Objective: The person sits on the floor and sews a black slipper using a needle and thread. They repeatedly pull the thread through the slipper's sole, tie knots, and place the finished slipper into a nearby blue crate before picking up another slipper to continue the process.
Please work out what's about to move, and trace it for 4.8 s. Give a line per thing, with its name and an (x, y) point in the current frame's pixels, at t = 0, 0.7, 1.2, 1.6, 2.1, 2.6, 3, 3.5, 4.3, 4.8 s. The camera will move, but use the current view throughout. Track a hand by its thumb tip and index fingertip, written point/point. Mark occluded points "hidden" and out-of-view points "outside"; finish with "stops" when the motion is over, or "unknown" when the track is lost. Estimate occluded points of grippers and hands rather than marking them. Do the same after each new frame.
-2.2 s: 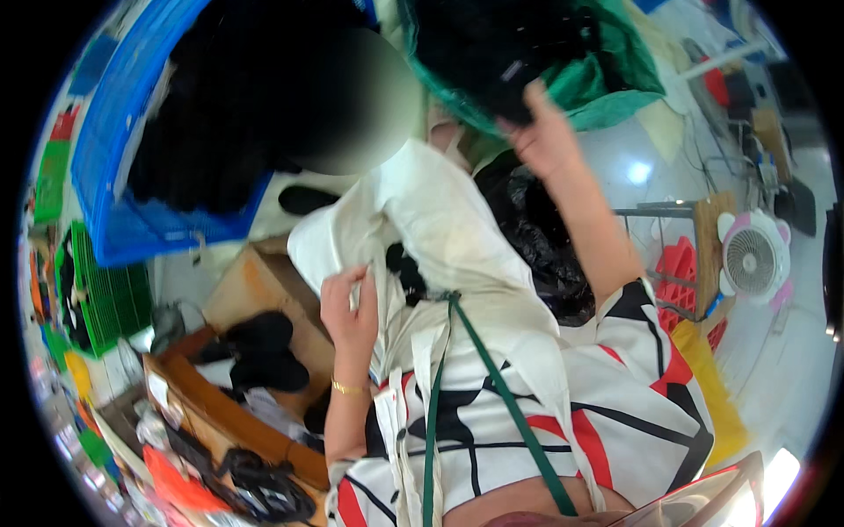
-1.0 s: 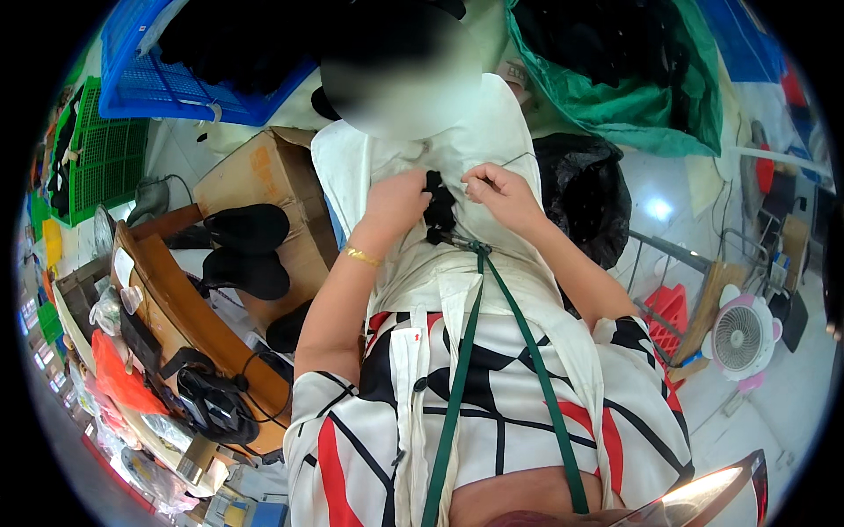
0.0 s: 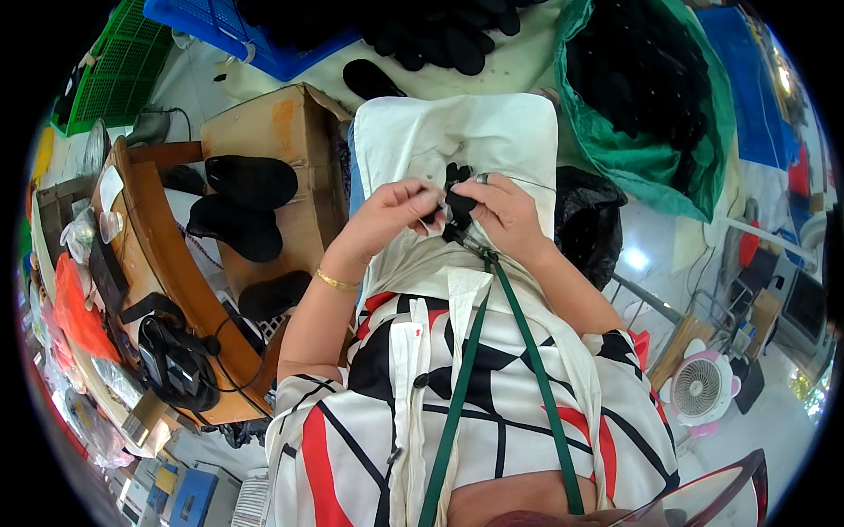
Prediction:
small black bow with a jewel: (444, 207) (451, 211) (446, 217) (455, 241) (456, 246) (455, 256) (460, 258) (440, 240) (406, 199) (457, 185)
sewing needle with black thread: (462, 184) (466, 194) (485, 189) (461, 237) (459, 241) (453, 248) (462, 240) (451, 232) (660, 169) hidden
left hand: (430, 191)/(440, 197) (441, 218)/(445, 203) (434, 221)/(439, 208) (441, 245)/(453, 227) (444, 249)/(456, 233) (445, 257)/(454, 243) (450, 263)/(457, 246) (445, 245)/(445, 235) (404, 205)/(401, 198) (357, 209)/(351, 208)
right hand: (472, 203)/(464, 185) (458, 204)/(464, 204) (481, 200)/(475, 197) (486, 239)/(470, 231) (489, 245)/(468, 241) (470, 255)/(462, 254) (466, 249)/(451, 233) (456, 257)/(454, 251) (670, 171)/(675, 167) (467, 198)/(467, 190)

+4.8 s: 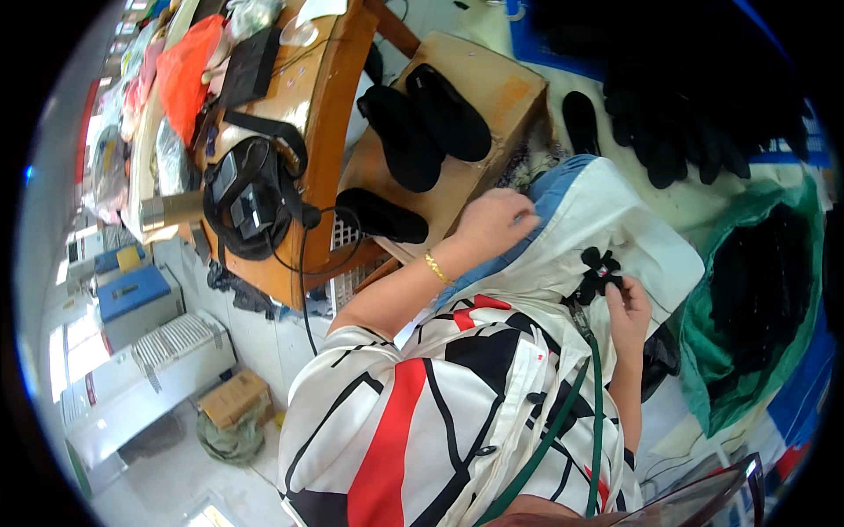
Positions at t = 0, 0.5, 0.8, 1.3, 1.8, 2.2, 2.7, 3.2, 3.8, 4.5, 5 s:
black slipper: (381, 217) (387, 214) (394, 217) (539, 250) (558, 244) (568, 242) (570, 243) (568, 247) (567, 248) (562, 246) (556, 244)
small black bow with a jewel: (608, 273) (596, 258) (605, 261) (635, 272) (602, 255) hidden hidden hidden hidden hidden hidden
sewing needle with black thread: hidden hidden hidden hidden hidden (596, 264) (580, 252) (579, 259) (578, 260) (577, 259) (574, 243)
left hand: (530, 224)/(525, 218) (394, 202)/(377, 212) (393, 197)/(387, 201) (533, 278)/(533, 262) (578, 274)/(571, 264) (568, 238)/(570, 232) (569, 241)/(567, 235) (572, 248)/(569, 243) (571, 245)/(566, 243) (568, 245)/(559, 244) (563, 251)/(564, 246)
right hand: (607, 288)/(610, 282) (603, 278)/(604, 272) (614, 277)/(614, 274) (640, 289)/(638, 285) (606, 273)/(605, 262) (591, 278)/(592, 267) (585, 269)/(583, 262) (584, 269)/(582, 264) (580, 271)/(580, 263) (577, 269)/(581, 260) (578, 255)/(579, 248)

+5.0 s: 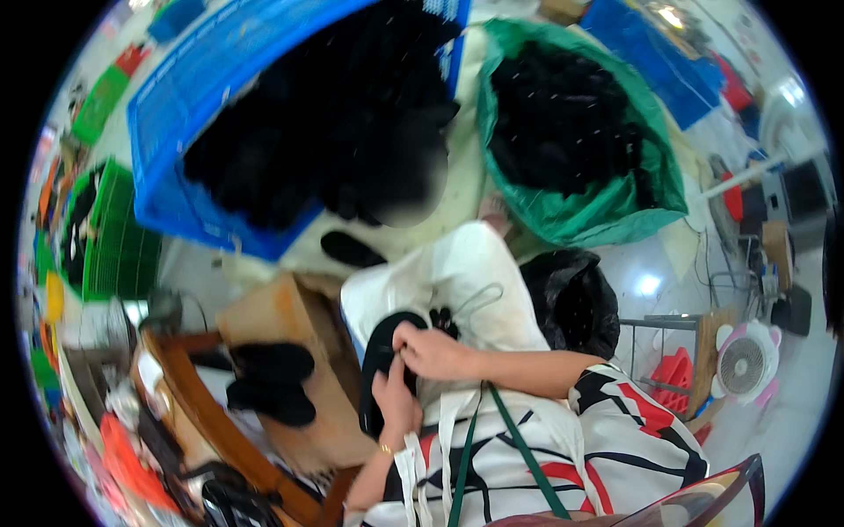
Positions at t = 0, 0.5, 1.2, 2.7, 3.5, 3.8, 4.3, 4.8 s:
black slipper: (385, 364) (390, 366) (433, 327) (433, 326) stops
sewing needle with black thread: (394, 348) (410, 306) (661, 220) (445, 352) (446, 357) (456, 359) hidden hidden
left hand: (398, 358)/(399, 352) (423, 357)/(421, 355) (444, 359)/(430, 349) (430, 353)/(435, 353) (435, 356)/(437, 352) (445, 363)/(444, 357) (457, 363)/(457, 359) (460, 356)/(456, 353)
right hand: (404, 350)/(401, 345) (409, 316)/(411, 316) (675, 217)/(675, 218) (457, 357)/(452, 352) (459, 364)/(454, 364) (458, 362)/(457, 366) (457, 362)/(458, 348) (466, 327)/(458, 323)

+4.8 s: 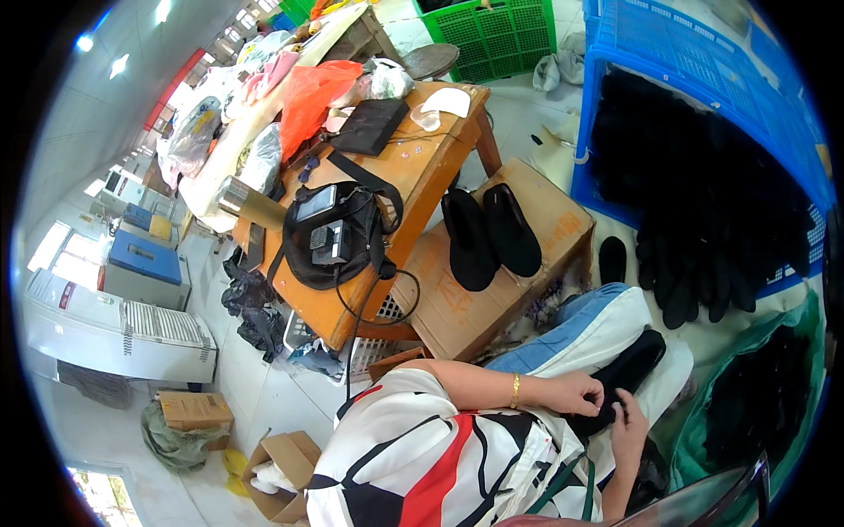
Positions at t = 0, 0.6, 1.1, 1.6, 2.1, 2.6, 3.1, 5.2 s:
sewing needle with black thread: hidden hidden hidden (728, 521) outside (587, 404) (583, 404) hidden
left hand: (594, 415)/(592, 409) (587, 407)/(589, 400) (583, 406)/(587, 400) (568, 408)/(577, 404) (576, 405)/(586, 402) (569, 408)/(580, 407) (570, 408)/(581, 406) (575, 403)/(583, 400)
right hand: (619, 409)/(620, 401) (601, 405)/(602, 405) (632, 397)/(624, 396) unknown

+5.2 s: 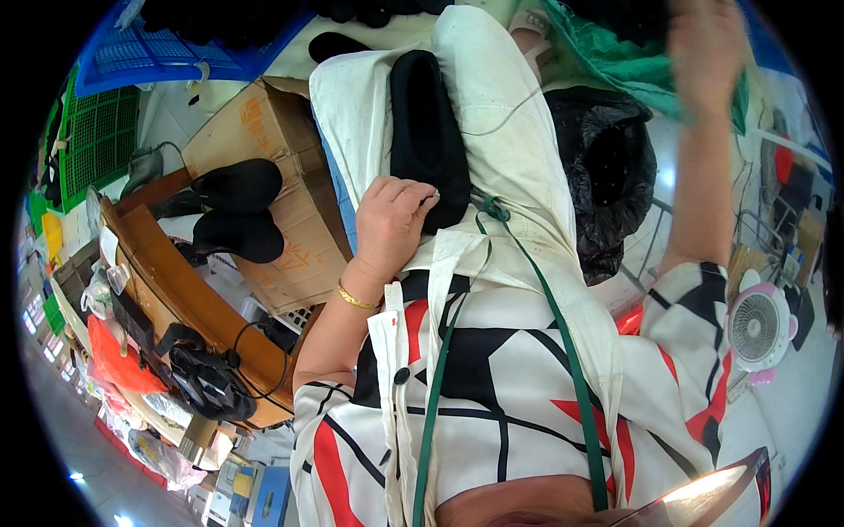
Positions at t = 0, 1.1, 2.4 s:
sewing needle with black thread: hidden (438, 192) (420, 182)
left hand: (432, 198)/(430, 190) (424, 201)/(421, 192) (422, 212)/(428, 194)
right hand: outside (458, 197)/(455, 194) (432, 179)/(438, 175)

